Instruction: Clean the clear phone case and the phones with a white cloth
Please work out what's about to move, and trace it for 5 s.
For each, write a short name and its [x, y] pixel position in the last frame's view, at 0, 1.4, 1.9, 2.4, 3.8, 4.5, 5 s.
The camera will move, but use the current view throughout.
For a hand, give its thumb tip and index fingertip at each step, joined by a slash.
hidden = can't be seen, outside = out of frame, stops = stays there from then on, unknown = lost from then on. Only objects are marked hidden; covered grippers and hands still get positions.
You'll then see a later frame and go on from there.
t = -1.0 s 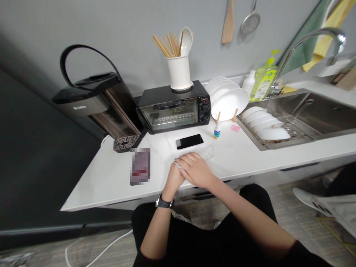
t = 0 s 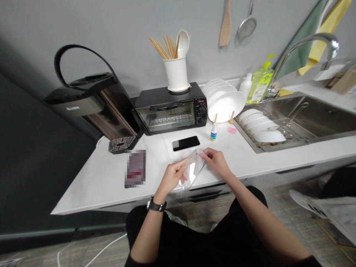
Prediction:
clear phone case: [191, 170] [195, 162] [193, 158] [194, 160] [196, 163] [200, 161] [201, 162]
white cloth: [195, 163] [202, 157] [206, 158] [206, 157] [214, 158] [188, 164] [188, 165]
left hand: [188, 166]/[189, 158] [187, 164]/[187, 159] [178, 165]/[181, 162] [190, 172]/[193, 162] [193, 175]/[186, 153] [190, 176]/[184, 153] [190, 176]/[184, 153]
right hand: [199, 154]/[202, 160] [204, 148]/[203, 156] [215, 145]/[205, 142] [190, 166]/[191, 154] [205, 172]/[204, 159] [187, 183]/[187, 165] [184, 187]/[186, 166]

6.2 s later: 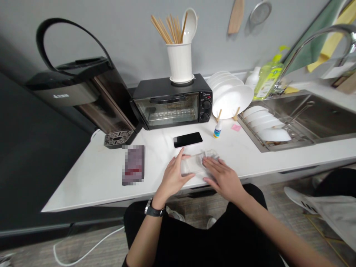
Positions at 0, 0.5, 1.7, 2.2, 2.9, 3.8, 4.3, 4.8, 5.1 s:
clear phone case: [197, 162] [198, 163] [199, 162] [197, 162] [197, 156] [210, 147] stops
white cloth: [208, 159] [207, 161] [209, 156] [215, 157] [210, 159] [222, 155] [213, 160] [201, 157] [204, 161]
lilac phone with black screen: [187, 139] [187, 139] [187, 139] [187, 139] [189, 139] [185, 146] [196, 166] [191, 168] [194, 168]
left hand: [194, 174]/[185, 147] [194, 174]/[185, 147] [194, 174]/[188, 147] [193, 171]/[190, 152] [183, 145]/[184, 135] [176, 143]/[178, 151] [194, 176]/[190, 160] [191, 177]/[186, 157] [194, 180]/[183, 155]
right hand: [203, 178]/[201, 161] [203, 180]/[201, 163] [199, 176]/[201, 158] [215, 169]/[209, 159] [210, 160]/[204, 158] [220, 154]/[213, 149] [206, 155]/[201, 151] [187, 178]/[193, 159] [203, 176]/[199, 160]

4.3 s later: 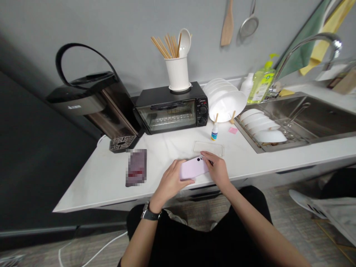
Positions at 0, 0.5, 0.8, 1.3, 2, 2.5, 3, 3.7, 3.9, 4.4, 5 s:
white cloth: [210, 161] [199, 159] [201, 162] [189, 164] [191, 173] [194, 175] [195, 174] [213, 164] [193, 167] [191, 166] [193, 172]
left hand: [192, 177]/[188, 161] [189, 178]/[185, 159] [193, 180]/[181, 156] stops
right hand: [204, 157]/[199, 153] [185, 179]/[191, 161] [200, 176]/[196, 161] [185, 186]/[186, 164] [180, 204]/[175, 182] [182, 201]/[177, 181] [180, 200]/[178, 179] [198, 179]/[195, 165] [181, 193]/[184, 167] [180, 192]/[184, 166] [176, 204]/[176, 180]

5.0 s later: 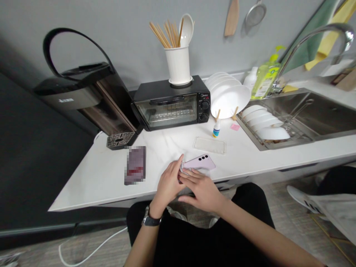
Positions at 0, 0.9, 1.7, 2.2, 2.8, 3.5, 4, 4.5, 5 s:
white cloth: [195, 171] [195, 170] [217, 165] [218, 162] [196, 166] [198, 147] [202, 160] [203, 159] [200, 157]
lilac phone with black screen: [198, 164] [198, 165] [196, 169] [195, 168] [196, 175] [194, 164] [195, 167] stops
left hand: [186, 177]/[183, 155] [189, 179]/[184, 155] [192, 180]/[185, 155] [191, 180]/[185, 157] [193, 186]/[194, 171] [190, 174]/[188, 157] [193, 178]/[191, 161] [194, 180]/[186, 154] [194, 179]/[185, 153]
right hand: [177, 204]/[177, 179] [184, 197]/[182, 172] [198, 185]/[195, 167] [207, 181]/[201, 163] [202, 185]/[192, 171] [200, 153]/[194, 151] [199, 178]/[197, 160] [199, 180]/[197, 161] [195, 178]/[195, 159]

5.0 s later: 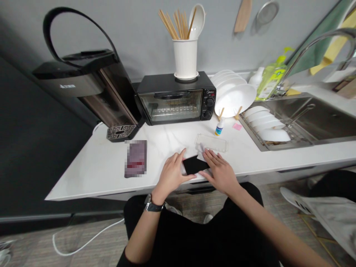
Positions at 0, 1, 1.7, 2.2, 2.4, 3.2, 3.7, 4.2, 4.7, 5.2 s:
white cloth: [202, 154] [193, 154] [188, 161] [191, 161] [204, 154] [208, 157] [201, 149] [189, 157] [186, 160] [183, 157]
lilac phone with black screen: [197, 164] [201, 163] [203, 161] [203, 162] [199, 163] [199, 163] [194, 159] stops
left hand: [195, 175]/[187, 149] [193, 174]/[187, 148] [194, 176]/[186, 149] [195, 176]/[186, 149] [195, 176]/[187, 148] [194, 175]/[190, 153] [190, 169]/[188, 155] [186, 166]/[188, 167] stops
right hand: [196, 174]/[198, 156] [189, 179]/[194, 155] [188, 184]/[188, 162] [192, 182]/[192, 161] [194, 177]/[199, 156] [203, 175]/[204, 158] [189, 173]/[195, 150] [182, 183]/[188, 155] [181, 179]/[187, 155] [179, 178]/[182, 155]

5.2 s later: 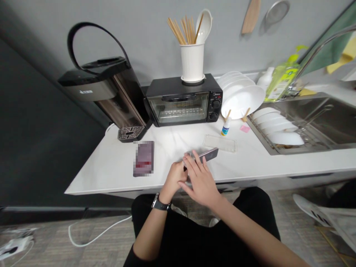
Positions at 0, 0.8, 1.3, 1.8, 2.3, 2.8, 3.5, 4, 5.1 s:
white cloth: [189, 158] [212, 152] [208, 153] [204, 156] [202, 155] [205, 155] [192, 158] [202, 156] [214, 158]
lilac phone with black screen: [202, 158] [199, 159] [198, 159] [195, 158] [194, 157] [193, 156] [186, 159] [183, 153] [198, 162]
left hand: [190, 167]/[193, 168] [193, 166]/[194, 166] [193, 166]/[194, 166] [193, 163]/[192, 160] [191, 161]/[191, 158] [190, 160]/[190, 159] [188, 161]/[187, 164] [181, 153]/[177, 153] [200, 161]/[197, 157]
right hand: [185, 178]/[188, 156] [201, 164]/[205, 146] [201, 165]/[200, 149] [200, 165]/[202, 144] [201, 162]/[196, 146] [200, 160]/[198, 144] [197, 161]/[190, 146] [200, 158]/[196, 155] [211, 147]/[209, 153]

